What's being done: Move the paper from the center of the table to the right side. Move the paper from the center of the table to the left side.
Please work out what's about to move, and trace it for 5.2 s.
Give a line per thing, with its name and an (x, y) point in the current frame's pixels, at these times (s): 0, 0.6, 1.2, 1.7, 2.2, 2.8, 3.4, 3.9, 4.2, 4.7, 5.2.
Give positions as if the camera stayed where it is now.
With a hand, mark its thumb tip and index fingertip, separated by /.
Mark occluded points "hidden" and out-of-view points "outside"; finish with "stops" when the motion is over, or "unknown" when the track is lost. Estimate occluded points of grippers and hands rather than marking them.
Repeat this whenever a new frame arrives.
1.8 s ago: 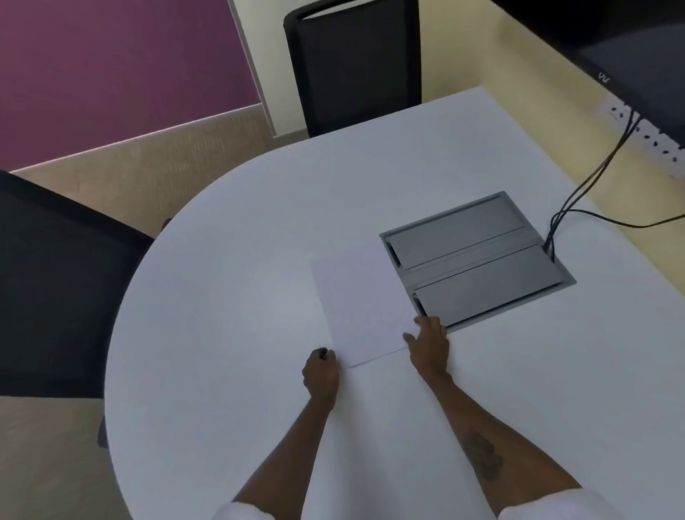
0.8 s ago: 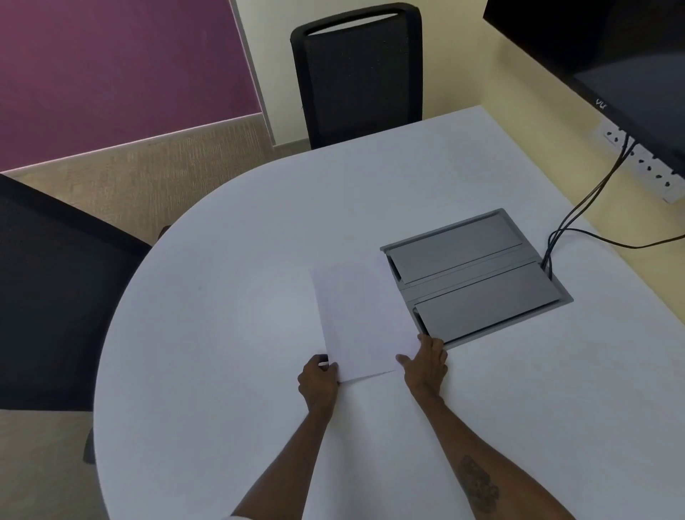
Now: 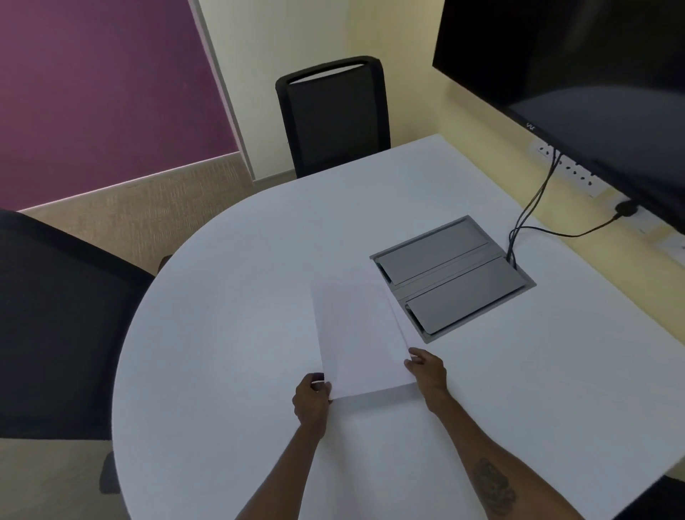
white paper sheet: (361, 338) (430, 385) (509, 388) (515, 385) (520, 388) stops
left hand: (326, 387)/(324, 379) (387, 441)/(388, 435) (503, 444)/(502, 443) (516, 438)/(513, 436) (526, 440)/(520, 440) (498, 435)/(496, 436) (366, 383)/(361, 380) (342, 365)/(335, 363) (346, 354)/(340, 356) (346, 357)/(343, 354) (325, 363)/(323, 358)
right hand: (410, 366)/(412, 355) (491, 432)/(483, 420) (577, 407)/(575, 403) (580, 398)/(580, 395) (581, 396)/(581, 393) (580, 390)/(583, 387) (443, 361)/(442, 354) (405, 340)/(416, 329) (398, 343)/(410, 330) (396, 347)/(413, 332) (398, 347)/(409, 344)

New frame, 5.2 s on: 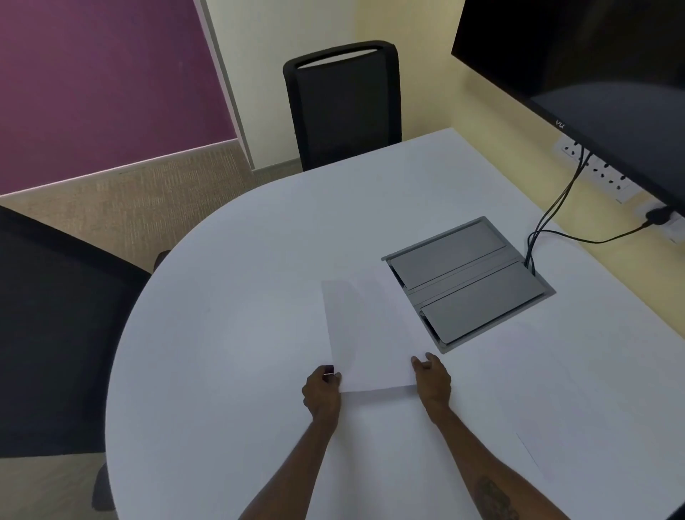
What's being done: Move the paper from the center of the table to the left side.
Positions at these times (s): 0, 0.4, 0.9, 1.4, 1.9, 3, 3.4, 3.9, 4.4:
white paper sheet: (371, 336) (350, 359) (326, 374) (270, 408) (244, 373) (256, 354) (258, 351) (259, 347) (250, 343)
left hand: (338, 376)/(335, 370) (301, 406)/(300, 399) (247, 428)/(251, 420) (156, 459)/(168, 446) (148, 374)/(159, 369) (196, 311)/(201, 313) (198, 306)/(204, 309) (203, 301)/(208, 303) (205, 298)/(209, 298)
right hand: (415, 359)/(427, 356) (393, 400)/(397, 391) (346, 462)/(353, 455) (275, 512)/(280, 503) (231, 443)/(232, 442) (220, 394)/(219, 395) (218, 391)/(217, 392) (218, 383)/(214, 385) (217, 383)/(211, 389)

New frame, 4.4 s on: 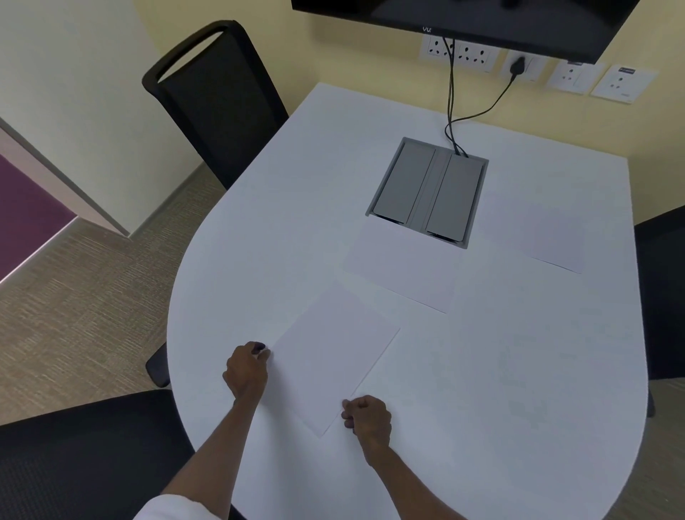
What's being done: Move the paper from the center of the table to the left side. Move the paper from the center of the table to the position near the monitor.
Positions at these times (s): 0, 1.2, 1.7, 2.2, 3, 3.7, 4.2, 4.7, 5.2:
white paper sheet: (402, 263) (402, 263) (402, 263) (400, 264) (404, 266) (356, 279) (260, 336) (148, 351) (88, 316)
left hand: (263, 351)/(263, 350) (435, 321)/(436, 322) (435, 311)/(444, 310) (426, 296)/(423, 300) (404, 306)/(397, 304) (306, 350)/(302, 340) (146, 458)/(150, 438) outside outside
right hand: (346, 404)/(346, 413) (469, 291)/(468, 283) (451, 261)/(454, 241) (450, 270)/(454, 250) (458, 275)/(453, 271) (415, 337)/(411, 331) (319, 456)/(324, 442) (198, 470)/(202, 475) (127, 429)/(133, 423)

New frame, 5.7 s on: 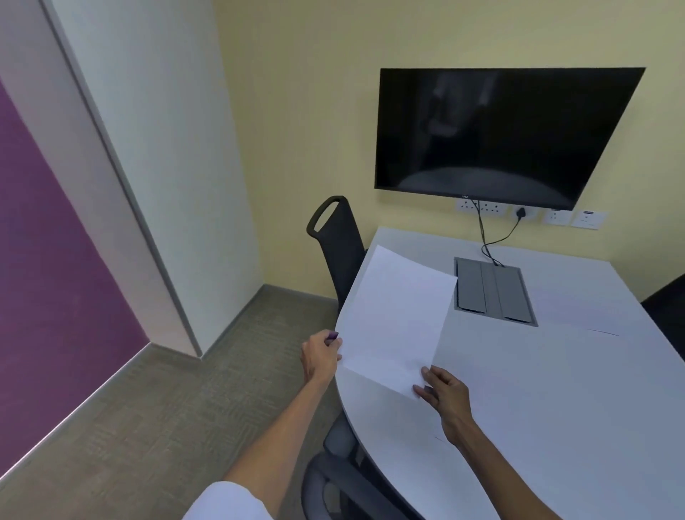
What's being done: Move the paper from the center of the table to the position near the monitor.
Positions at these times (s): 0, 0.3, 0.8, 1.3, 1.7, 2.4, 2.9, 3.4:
white paper sheet: (396, 319) (373, 295) (367, 274) (389, 251) (405, 251) (415, 264) stops
left hand: (335, 337)/(334, 333) (323, 306)/(325, 304) (326, 272)/(329, 272) (356, 246)/(358, 248) (376, 241)/(379, 244) (399, 248)/(398, 250) stops
right hand: (420, 371)/(419, 369) (392, 341)/(393, 341) (372, 310)/(371, 309) (389, 279)/(390, 279) (398, 273)/(399, 273) stops

